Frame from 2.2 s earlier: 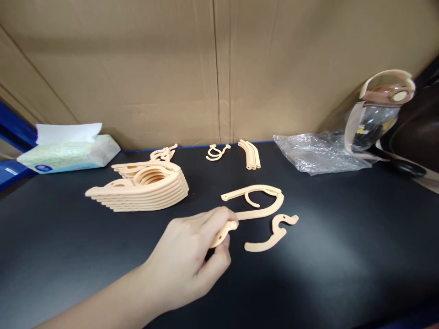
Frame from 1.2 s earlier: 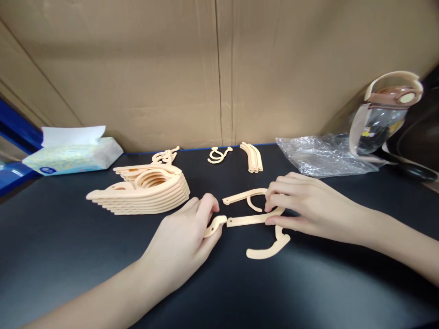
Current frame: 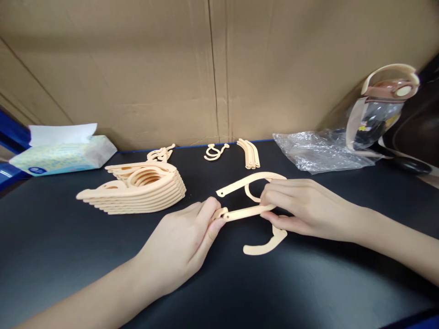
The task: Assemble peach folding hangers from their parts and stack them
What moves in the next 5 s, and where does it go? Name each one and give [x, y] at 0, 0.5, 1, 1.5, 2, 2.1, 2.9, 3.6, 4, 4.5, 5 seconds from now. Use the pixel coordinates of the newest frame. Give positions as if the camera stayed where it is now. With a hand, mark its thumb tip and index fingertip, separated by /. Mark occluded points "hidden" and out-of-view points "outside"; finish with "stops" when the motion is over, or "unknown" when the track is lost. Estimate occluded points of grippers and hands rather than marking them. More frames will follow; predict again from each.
peach folding hanger body with hook: [254, 196] [253, 196] [252, 197] [252, 200] [252, 203] [252, 203] [252, 201] [252, 201] [252, 201] [250, 207] [250, 211]
peach curved hanger clip piece: [216, 216] [216, 223] [216, 226] [218, 228] [221, 231] [221, 231] [217, 237] hidden hidden [215, 240] [215, 242]
left hand: [220, 216]/[217, 226] [230, 225]/[213, 228] [230, 229]/[208, 236] [229, 231]/[204, 234] [230, 233]/[204, 238] [230, 232]/[206, 237] [227, 229]/[209, 236] [226, 230]/[208, 240] [226, 231]/[209, 240] stops
right hand: [263, 209]/[270, 214] [261, 214]/[265, 215] [260, 216]/[265, 217] [261, 216]/[267, 221] [262, 221]/[268, 224] [263, 221]/[269, 224] [262, 219]/[268, 223] [261, 219]/[267, 224] [262, 219]/[268, 224] [265, 222]/[262, 228] [262, 212]/[251, 207]

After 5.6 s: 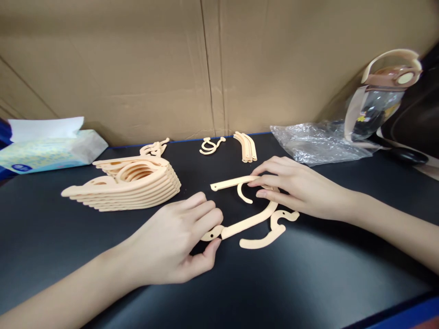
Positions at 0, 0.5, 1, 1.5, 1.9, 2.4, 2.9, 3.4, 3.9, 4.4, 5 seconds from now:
peach folding hanger body with hook: [250, 201] [251, 197] [253, 197] [252, 195] [252, 196] [248, 198] [246, 199] [242, 197] [237, 202] [219, 219] [217, 220]
peach curved hanger clip piece: [207, 234] [209, 204] [236, 212] [237, 213] [237, 214] [239, 219] [232, 216] [228, 195] [223, 194] [216, 195] [223, 196]
left hand: [215, 231]/[214, 238] [214, 227]/[226, 229] [206, 223]/[228, 232] [228, 246]/[231, 229] [226, 245]/[233, 225] [223, 236]/[232, 228] [220, 224]/[231, 220] [214, 210]/[223, 201] [218, 211]/[223, 198] [215, 210]/[220, 203] [213, 216]/[220, 218]
right hand: [258, 195]/[248, 189] [259, 183]/[249, 182] [260, 183]/[247, 179] [259, 184]/[247, 182] [258, 186]/[248, 185] [258, 190]/[246, 187] [258, 193]/[245, 192] [257, 199]/[244, 197] [256, 205]/[242, 205] [256, 232]/[230, 222] [249, 246]/[224, 232]

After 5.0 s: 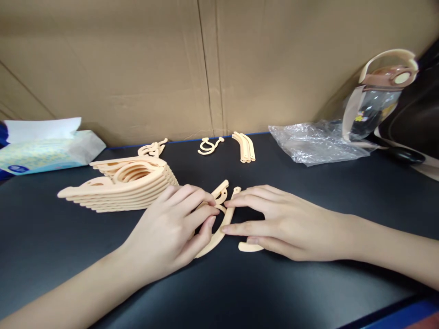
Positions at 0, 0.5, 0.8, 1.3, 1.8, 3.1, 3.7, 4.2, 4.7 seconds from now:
peach folding hanger body with hook: [214, 221] [215, 215] [216, 213] [215, 212] [214, 208] [214, 203] stops
peach curved hanger clip piece: [220, 196] [220, 188] [221, 187] stops
peach curved hanger clip piece: [254, 247] [254, 247] [254, 247] [254, 247] [288, 218] [265, 202] [262, 198] [264, 197] [262, 202]
left hand: [210, 217]/[218, 219] [213, 216]/[220, 202] [219, 223]/[223, 201] [211, 213]/[221, 206] [205, 206]/[219, 209] [214, 221]/[215, 226] [220, 226]/[212, 227] [220, 222]/[219, 220] [216, 220]/[216, 224]
right hand: [245, 247]/[221, 233] [249, 254]/[227, 238] [254, 240]/[238, 220] [283, 231]/[279, 214] [273, 205]/[269, 217] [266, 203]/[268, 208] [268, 200]/[270, 206] [267, 200]/[265, 206] [254, 203]/[246, 196]

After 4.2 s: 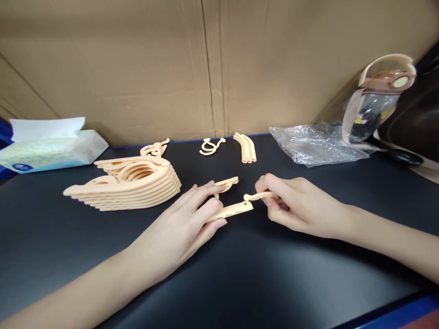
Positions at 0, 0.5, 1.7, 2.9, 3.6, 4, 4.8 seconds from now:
peach curved hanger clip piece: [226, 187] [225, 185] [228, 189] [231, 191] stops
peach curved hanger clip piece: [267, 195] [264, 200] [259, 206] [259, 212] [259, 211] [259, 213] [258, 219]
left hand: [222, 220]/[221, 219] [219, 219]/[219, 222] [222, 220]/[224, 223] [223, 222]/[227, 223] [223, 223]/[227, 224] [223, 224]/[226, 226] [224, 226]/[225, 230]
right hand: [269, 199]/[267, 204] [256, 201]/[248, 195] [252, 211]/[259, 215] [254, 216]/[262, 216] [255, 216]/[262, 217] [255, 216]/[262, 215] [253, 220]/[266, 216]

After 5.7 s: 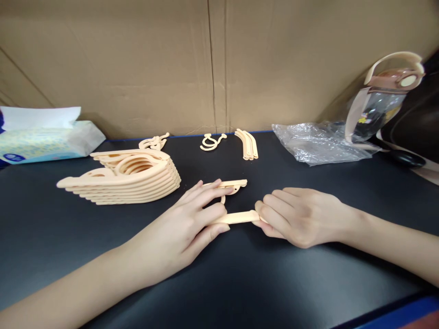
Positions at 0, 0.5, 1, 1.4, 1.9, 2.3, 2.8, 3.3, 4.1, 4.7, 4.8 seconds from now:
peach folding hanger body with hook: [222, 206] [220, 205] [219, 202] [219, 200] [222, 196] [221, 196] [221, 201] stops
peach curved hanger clip piece: [234, 190] [230, 184] [224, 176] [222, 173] [220, 171] [218, 169] [212, 168] stops
peach curved hanger clip piece: [263, 218] [274, 218] [271, 208] [270, 195] [261, 185] [268, 181] [255, 202] [251, 217] [254, 219] [251, 214] [251, 212]
left hand: [225, 224]/[224, 229] [227, 226]/[226, 219] [228, 227]/[228, 194] [231, 224]/[226, 186] [225, 222]/[223, 175] [224, 217]/[219, 173] [229, 224]/[215, 172] [228, 225]/[216, 172] [234, 224]/[215, 174] [229, 221]/[217, 173] [228, 220]/[217, 173]
right hand: [257, 219]/[266, 213] [258, 223]/[269, 219] [269, 213]/[267, 217] [264, 202]/[268, 209] [271, 187]/[264, 193] [269, 189]/[270, 193] [277, 207]/[271, 224] [278, 225]/[275, 242] [269, 236]/[265, 250] [271, 227]/[265, 245] [271, 225]/[264, 241]

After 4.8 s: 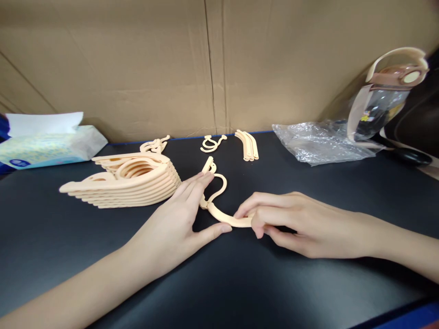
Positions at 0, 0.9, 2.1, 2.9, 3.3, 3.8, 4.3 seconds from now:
peach folding hanger body with hook: [220, 203] [226, 205] [227, 206] [239, 219] [249, 222] [247, 222] [241, 221]
peach curved hanger clip piece: [212, 170] [226, 182] [231, 187] [227, 198] [231, 213] [225, 220] [225, 227]
peach curved hanger clip piece: [251, 215] hidden [243, 201] [249, 208] [255, 205] [251, 206] [241, 204]
left hand: [228, 223]/[216, 176] [229, 230]/[227, 185] [219, 223]/[235, 190] [212, 212]/[239, 202] [222, 221]/[241, 204] [230, 235]/[234, 189] [234, 243]/[231, 184]
right hand: [271, 227]/[264, 245] [264, 209]/[261, 227] [260, 196]/[255, 200] [258, 197]/[253, 202] [257, 200]/[251, 205] [257, 225]/[240, 220] [251, 242]/[234, 207]

